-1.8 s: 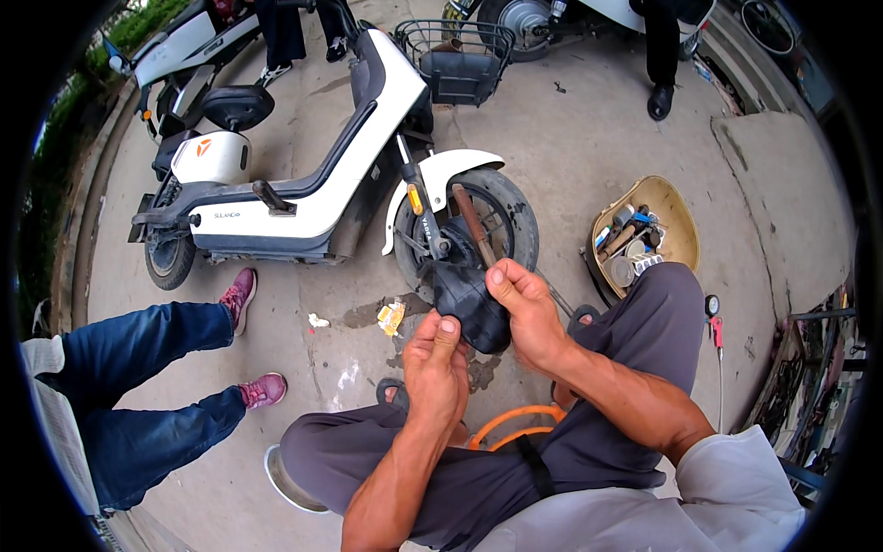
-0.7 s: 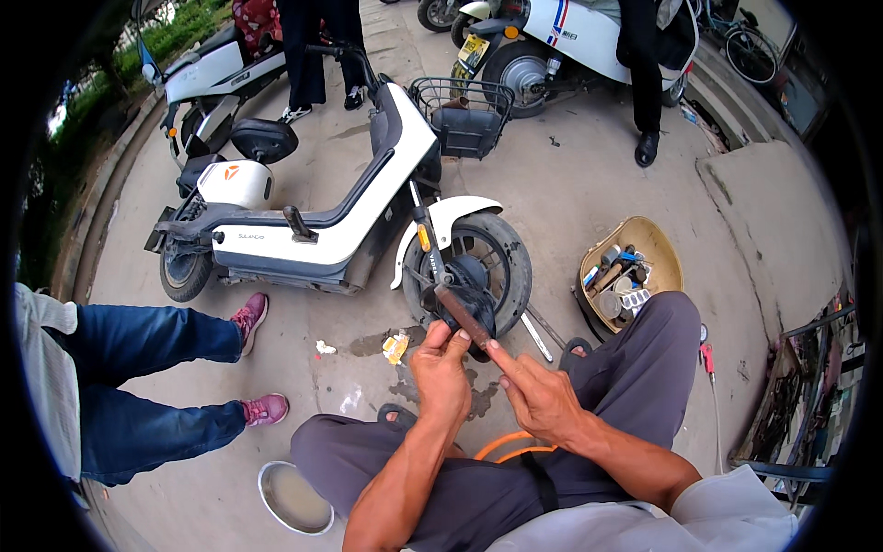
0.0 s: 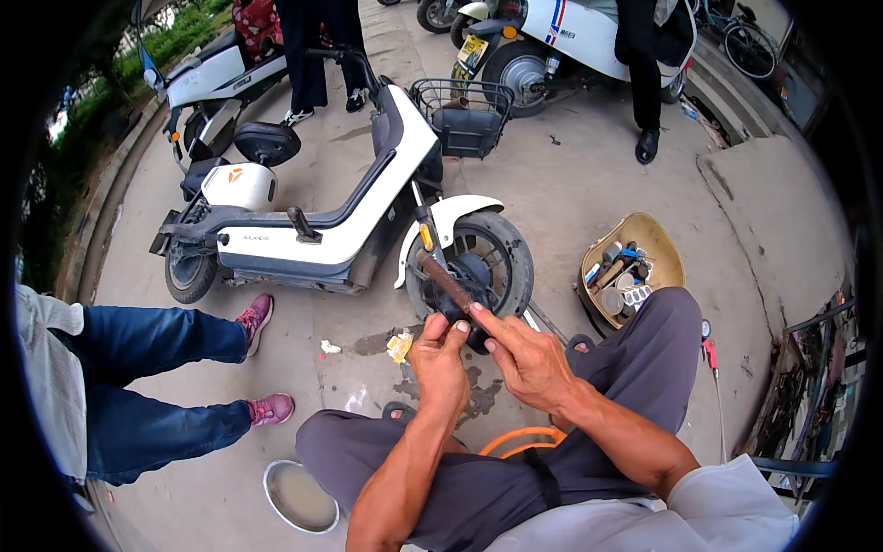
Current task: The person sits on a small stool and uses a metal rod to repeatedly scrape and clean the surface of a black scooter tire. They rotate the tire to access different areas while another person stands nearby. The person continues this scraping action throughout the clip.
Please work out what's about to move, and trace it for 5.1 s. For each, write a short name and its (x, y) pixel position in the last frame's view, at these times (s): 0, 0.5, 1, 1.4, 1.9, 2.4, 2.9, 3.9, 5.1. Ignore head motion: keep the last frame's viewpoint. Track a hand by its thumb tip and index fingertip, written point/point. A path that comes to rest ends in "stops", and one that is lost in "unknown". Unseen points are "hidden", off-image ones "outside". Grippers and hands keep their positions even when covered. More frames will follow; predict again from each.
rusty metal file: (459, 295) (488, 341) (476, 329) (473, 325) (450, 299) (465, 299) (482, 334) (458, 281) (449, 307)
right hand: (500, 351)/(484, 307) (511, 381)/(496, 341) (507, 376)/(494, 335) (506, 377)/(492, 337) (492, 361)/(478, 319) (500, 362)/(487, 322) (506, 386)/(496, 345) (493, 350)/(482, 308) (489, 367)/(474, 327)

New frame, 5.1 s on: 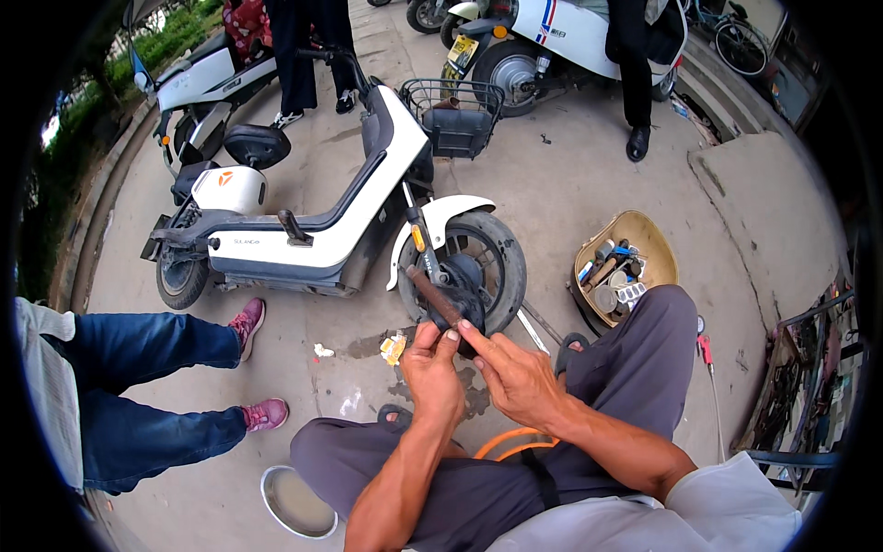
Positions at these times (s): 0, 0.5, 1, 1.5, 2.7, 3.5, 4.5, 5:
rusty metal file: (446, 306) (483, 329) (469, 319) (453, 291) (475, 307) (451, 283) (475, 333) (460, 301)
right hand: (487, 367)/(472, 327) (514, 376)/(505, 336) (502, 373)/(492, 332) (489, 356)/(479, 313) (506, 364)/(507, 322) (487, 342)/(477, 302) (507, 381)/(494, 344) (495, 357)/(483, 317)

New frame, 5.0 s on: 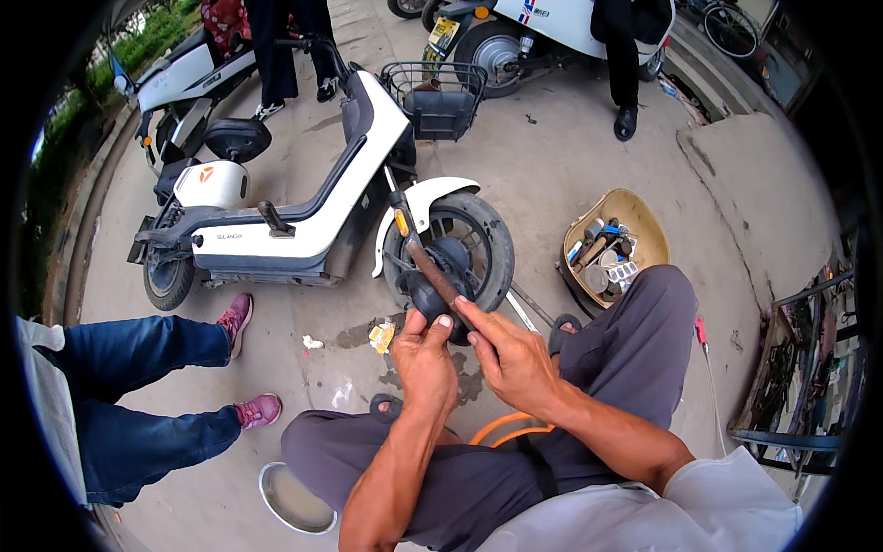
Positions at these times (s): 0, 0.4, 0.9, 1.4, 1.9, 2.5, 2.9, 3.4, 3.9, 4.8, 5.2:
rusty metal file: (443, 286) (442, 290) (445, 268) (465, 324) (464, 322) (438, 289) (450, 316) (458, 287) (439, 305) (471, 337) (461, 332)
left hand: (451, 320)/(447, 297) (449, 319)/(447, 296) (452, 321)/(451, 298) (455, 323)/(458, 308) (459, 325)/(462, 306) (451, 326)/(453, 304) (452, 326)/(456, 313) (448, 321)/(444, 302) (447, 326)/(447, 308) stops
right hand: (482, 343)/(467, 302) (481, 349)/(470, 307) (483, 328)/(469, 289) (497, 369)/(480, 328) (501, 367)/(482, 329) (484, 346)/(467, 306) (494, 365)/(475, 331) (497, 340)/(483, 302) (484, 362)/(466, 322) (496, 376)/(481, 340) (495, 369)/(480, 335)

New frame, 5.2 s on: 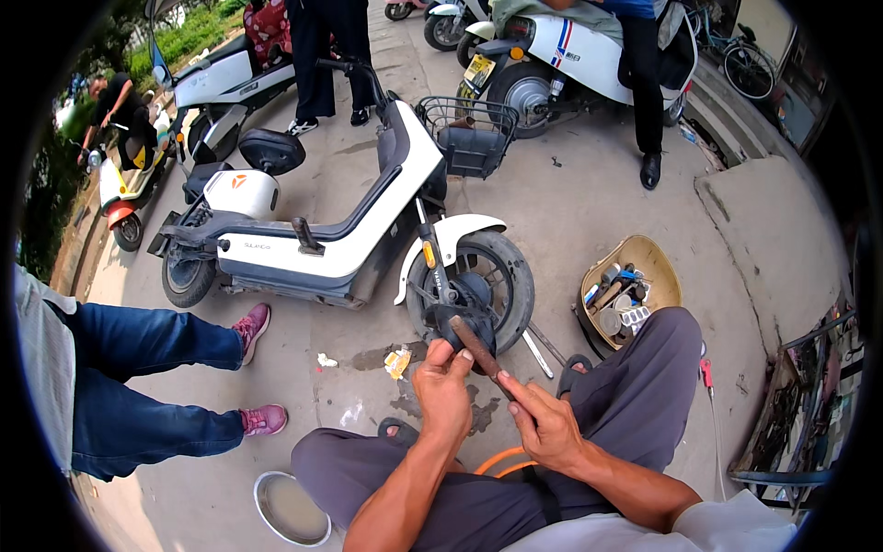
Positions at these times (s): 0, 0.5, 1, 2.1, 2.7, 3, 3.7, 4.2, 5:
rusty metal file: (486, 360) (464, 329) (474, 320) (458, 321) (485, 354) (451, 326) (458, 319) (473, 316) (472, 315)
right hand: (514, 397)/(504, 363) (500, 376)/(487, 343) (511, 364)/(494, 334) (493, 375)/(483, 338) (513, 392)/(504, 357) (493, 379)/(480, 342) (493, 376)/(483, 339) (507, 376)/(496, 340) (503, 374)/(492, 337)

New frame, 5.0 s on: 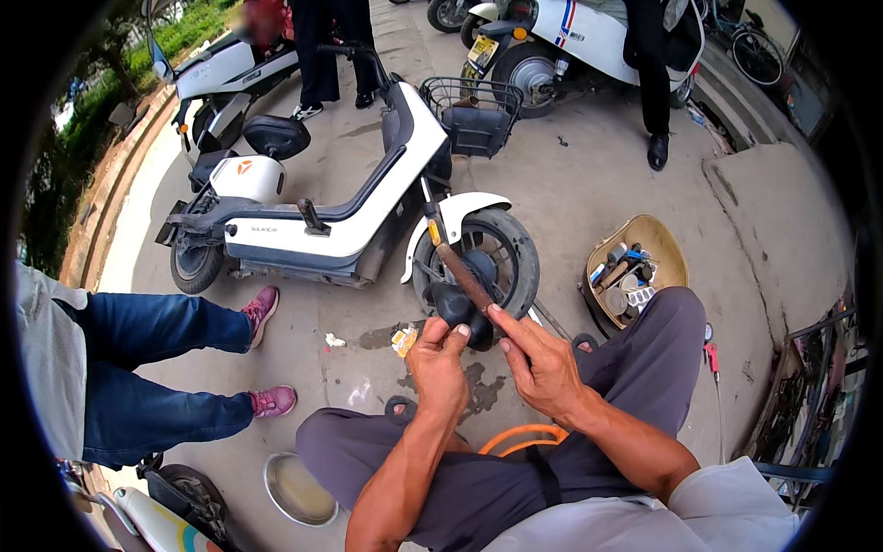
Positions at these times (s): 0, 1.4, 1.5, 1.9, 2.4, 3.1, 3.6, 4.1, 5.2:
rusty metal file: (475, 291) (476, 317) (465, 289) (462, 293) (469, 284) (463, 286) (473, 315) (500, 246) (481, 247)
black rubber inner tube: (459, 309) (463, 303) (459, 302) (463, 305) (454, 304) (457, 303) (460, 304) (469, 304) (477, 302)
left hand: (466, 329)/(468, 320) (471, 329)/(476, 313) (472, 330)/(475, 313) (472, 330)/(474, 316) (464, 328)/(467, 312) (469, 325)/(470, 309) (468, 327)/(469, 311) (476, 331)/(473, 309) (458, 306)/(467, 296)
right hand: (506, 351)/(494, 313) (506, 367)/(498, 328) (499, 343)/(489, 304) (495, 348)/(485, 311) (502, 342)/(492, 306) (496, 335)/(489, 299) (504, 362)/(496, 325) (520, 290)/(511, 262) (497, 274)/(486, 291)

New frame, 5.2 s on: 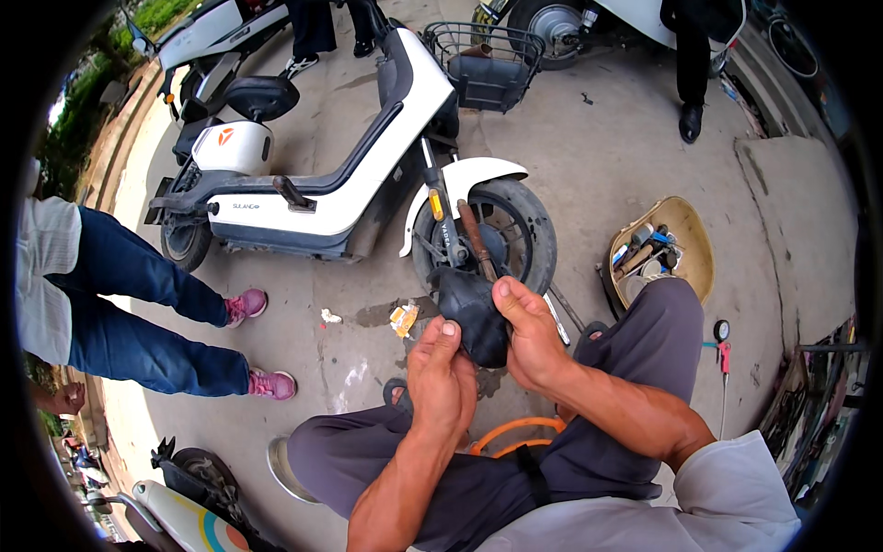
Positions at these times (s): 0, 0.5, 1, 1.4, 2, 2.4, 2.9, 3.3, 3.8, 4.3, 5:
rusty metal file: (479, 246) (503, 257) (467, 229) (470, 216) (469, 202) (486, 202) (486, 211) (479, 207) (462, 197) (463, 192) (472, 197)
black rubber inner tube: (472, 315) (478, 297) (452, 295) (460, 277) (463, 265) (467, 255) (471, 258) (464, 258) (459, 257) (463, 257) (459, 263)
left hand: (449, 320)/(461, 306) (502, 319)/(502, 307) (457, 343)/(434, 318) outside/(239, 519) outside outside outside outside outside outside (572, 545)/(581, 544)
right hand: (498, 281)/(483, 301) (524, 264)/(503, 275) (487, 249)/(468, 252) (488, 237)/(469, 236) (487, 222)/(470, 218) (494, 215)/(478, 213) (498, 219)/(483, 214) (493, 221)/(478, 218) (474, 219)/(463, 215) (472, 216)/(463, 215) (483, 215)/(466, 220)

